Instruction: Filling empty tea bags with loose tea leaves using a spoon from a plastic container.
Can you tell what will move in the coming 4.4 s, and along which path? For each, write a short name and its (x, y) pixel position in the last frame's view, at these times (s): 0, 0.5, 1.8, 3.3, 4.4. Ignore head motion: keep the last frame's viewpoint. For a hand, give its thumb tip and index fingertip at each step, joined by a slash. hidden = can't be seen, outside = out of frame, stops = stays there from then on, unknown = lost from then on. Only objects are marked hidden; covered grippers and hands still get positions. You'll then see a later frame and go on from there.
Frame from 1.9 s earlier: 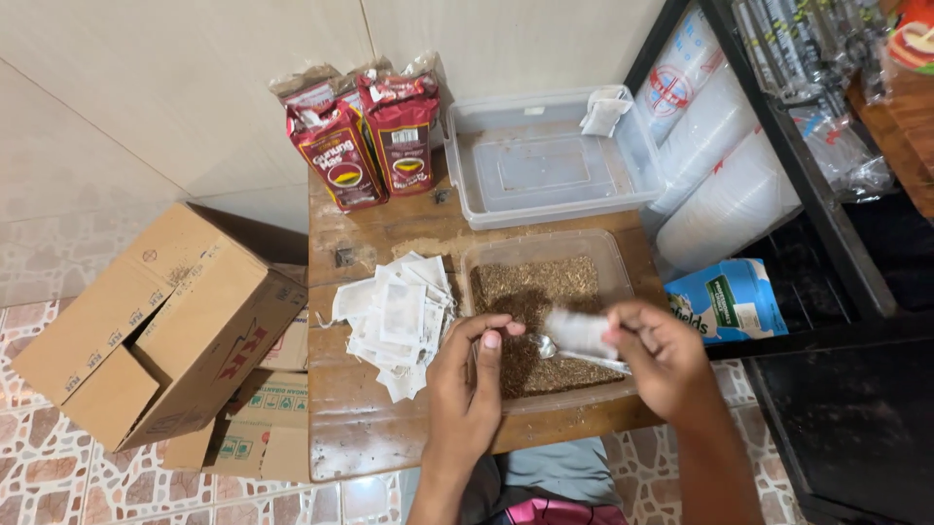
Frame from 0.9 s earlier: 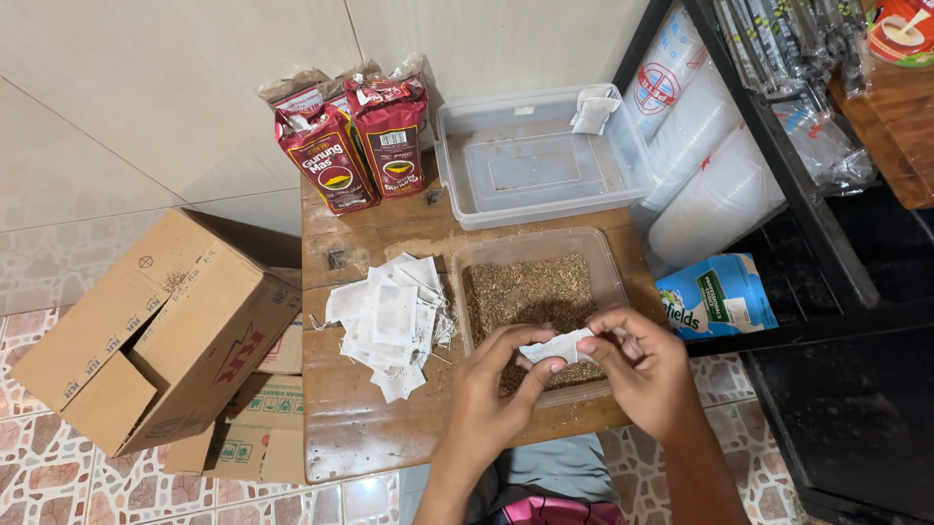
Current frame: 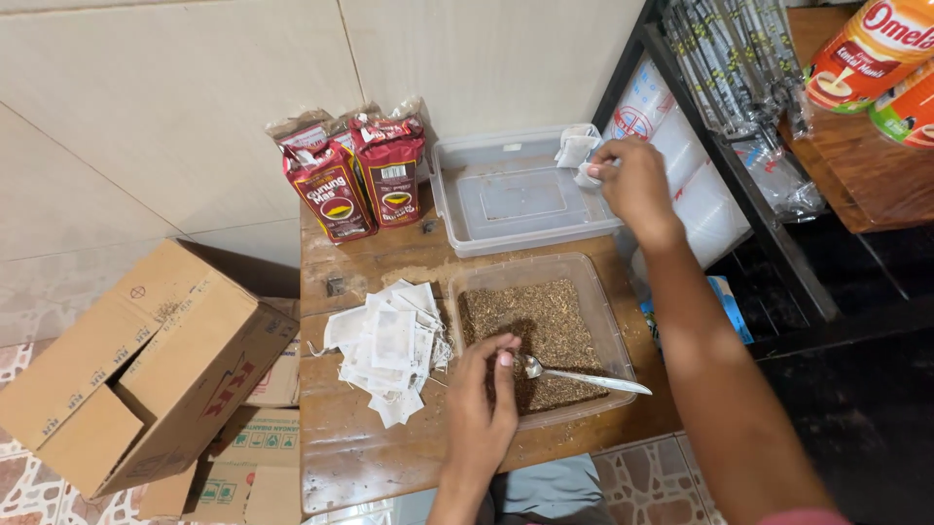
metal spoon: (587, 379) (587, 379) (587, 379) (556, 370) (554, 379)
left hand: (509, 361)/(516, 339) (504, 359)/(512, 340) (490, 354)/(501, 338) (406, 367)/(383, 341) (397, 359)/(392, 343)
right hand: (593, 168)/(594, 167) (589, 150)/(583, 153) (597, 182)/(615, 159) (590, 382)/(594, 363) (569, 394)/(571, 375)

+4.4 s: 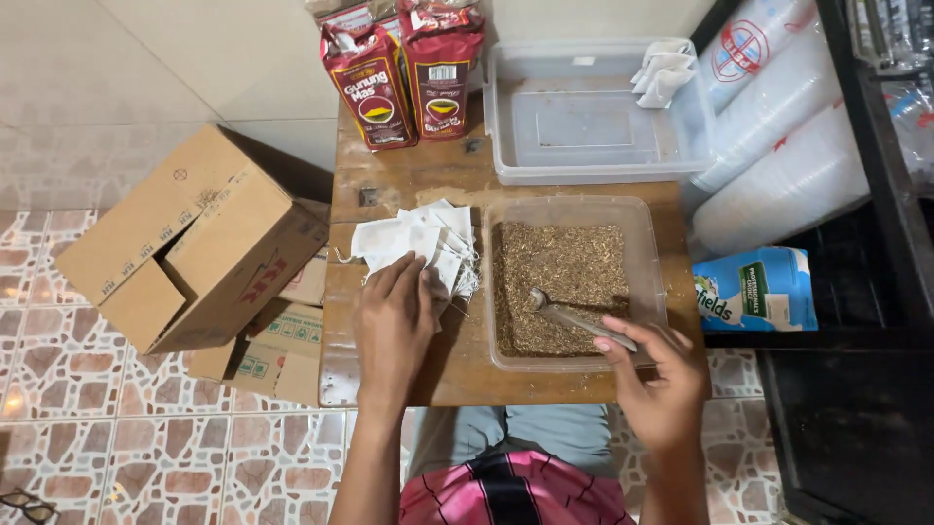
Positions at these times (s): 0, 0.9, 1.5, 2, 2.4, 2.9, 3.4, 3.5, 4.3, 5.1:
metal spoon: (588, 325) (611, 303) (647, 304) (631, 316) (618, 325) (627, 318) (608, 314) (602, 301) stops
white tea bag: (425, 277) (491, 257) (513, 245) (528, 275) (516, 279) (515, 284) (510, 288) (525, 293) (546, 306) (562, 306)
left hand: (426, 277)/(423, 260) (473, 267)/(466, 253) (489, 256)/(492, 238) (508, 282)/(510, 261) (524, 293)/(512, 294) (526, 300)/(519, 261) (531, 294)/(505, 297) (545, 306)/(527, 295) (569, 321)/(561, 278) (578, 313)/(580, 299)
right hand: (599, 342)/(605, 323) (634, 328)/(634, 311) (678, 319)/(689, 298) (676, 337)/(679, 320) (669, 359)/(678, 327) (683, 347)/(683, 320) (657, 352)/(686, 314) (661, 327)/(691, 294) (588, 304)/(566, 308) (583, 308)/(580, 301)

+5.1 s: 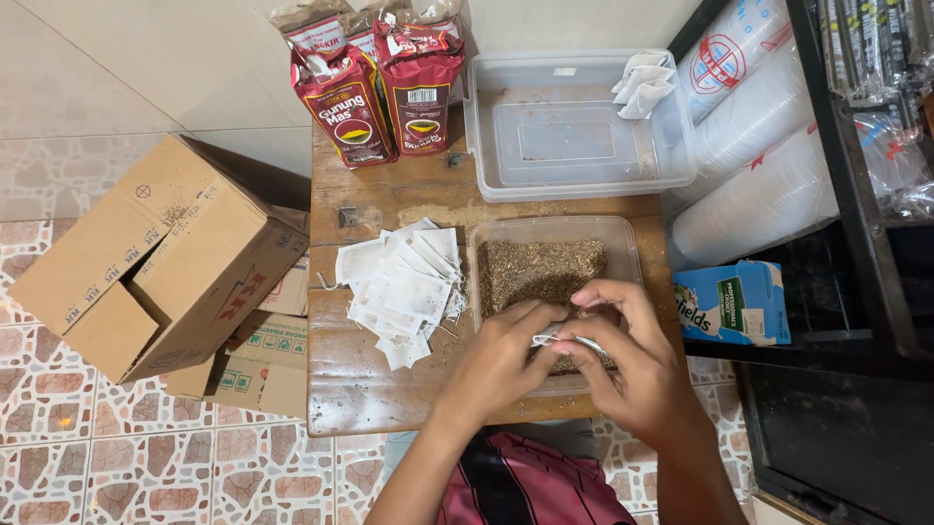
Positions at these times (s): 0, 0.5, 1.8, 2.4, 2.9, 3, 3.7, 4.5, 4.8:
metal spoon: (587, 342) (587, 342) (587, 342) (597, 347) (595, 337) (596, 337) (565, 320) (692, 327) (673, 336)
white tea bag: (547, 337) (543, 335) (540, 347) (486, 325) (474, 326) (476, 325) (474, 330) (526, 309) (538, 313)
left hand: (563, 341)/(565, 327) (569, 344)/(572, 326) (577, 362)/(557, 334) (532, 334)/(509, 324) (522, 326)/(498, 320) (522, 327)/(499, 320) (522, 336)/(500, 320) (552, 309)/(530, 293) (537, 322)/(545, 295)
right hand: (568, 342)/(565, 335) (567, 360)/(571, 338) (571, 360)/(556, 364) (640, 371)/(665, 353) (646, 359)/(645, 345) (643, 356)/(643, 340) (573, 321)/(555, 308) (748, 326)/(721, 327) (718, 331)/(690, 333)

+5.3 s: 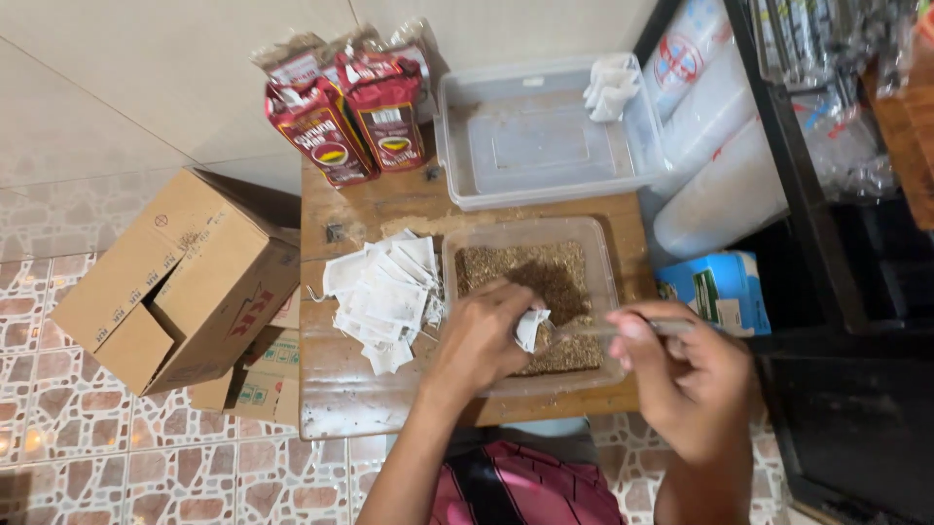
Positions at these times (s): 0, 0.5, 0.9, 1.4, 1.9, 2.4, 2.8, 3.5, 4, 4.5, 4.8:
metal spoon: (616, 330) (588, 347) (639, 295) (567, 306) (609, 323) (634, 337) (630, 339) (565, 351) (657, 325) (554, 294) (585, 309)
white tea bag: (531, 328) (528, 327) (479, 317) (449, 313) (457, 313) (509, 314) (515, 325) (521, 335) (490, 328) stops
left hand: (536, 332)/(536, 311) (535, 335)/(547, 320) (525, 328)/(502, 311) (498, 314)/(472, 300) (499, 315)/(477, 299) (529, 330)/(515, 292) (539, 349)/(524, 306) (552, 350)/(539, 315) (530, 334)/(515, 316) (528, 327)/(515, 314) (525, 325)/(511, 318)
right hand: (625, 324)/(609, 321) (562, 346)/(575, 348) (672, 289)/(657, 290) (588, 331)/(576, 316) (635, 321)/(622, 317) (671, 331)/(651, 333) (666, 329)/(645, 329) (581, 362)/(576, 356) (696, 325)/(688, 326) (568, 314)/(555, 298) (609, 324)/(597, 309)

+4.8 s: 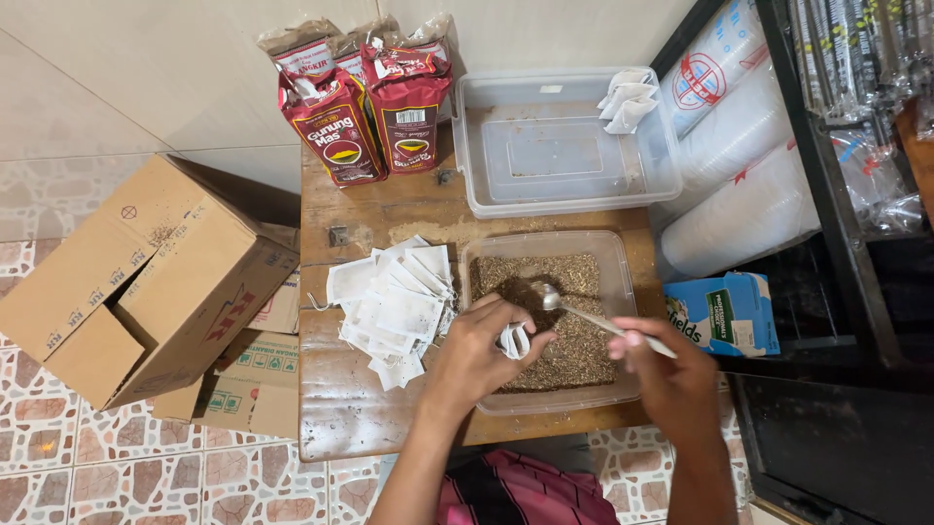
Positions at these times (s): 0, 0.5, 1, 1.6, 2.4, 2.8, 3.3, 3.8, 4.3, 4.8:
metal spoon: (601, 322) (666, 357) (610, 365) (628, 376) (589, 361) (622, 367) (654, 362) (606, 366) (562, 367) (639, 369)
left hand: (550, 340)/(534, 333) (553, 338)/(536, 328) (542, 352)/(543, 323) (551, 342)/(540, 319) (555, 345)/(535, 308) (543, 330)/(529, 302) (550, 337)/(535, 294) (556, 355)/(538, 274) (565, 359)/(519, 256) (568, 363)/(518, 256)
right hand: (631, 339)/(617, 323) (714, 364)/(720, 350) (647, 376)/(647, 346) (686, 403)/(692, 375) (615, 400)/(601, 378) (665, 384)/(659, 360) (706, 372)/(708, 358) (655, 385)/(647, 361) (618, 416)/(586, 385) (677, 376)/(688, 338)

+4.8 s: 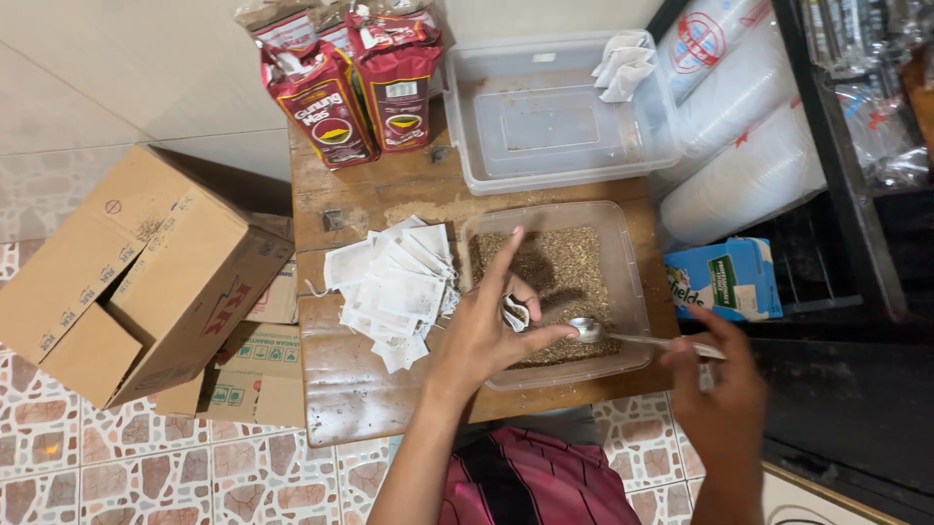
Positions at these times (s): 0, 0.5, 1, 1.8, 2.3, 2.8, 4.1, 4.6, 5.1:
metal spoon: (642, 340) (601, 333) (623, 346) stops
white tea bag: (514, 314) (551, 315) (579, 322) (581, 325) (569, 330) (565, 329) (557, 318) (553, 325) (497, 303)
left hand: (572, 337)/(517, 232) (573, 358)/(539, 234) (578, 371)/(551, 250) (567, 323)/(567, 313) (552, 327)/(550, 317) (550, 335)/(547, 307) (562, 327)/(552, 279) (545, 326)/(545, 283) (509, 311)/(484, 254)
right hand: (680, 344)/(690, 307) (655, 341)/(676, 316) (570, 349)/(584, 333) (613, 319)/(600, 325) (606, 323)/(591, 327) (603, 324)/(596, 327) (584, 332)/(578, 323) (575, 337)/(574, 330) (650, 332)/(671, 305)

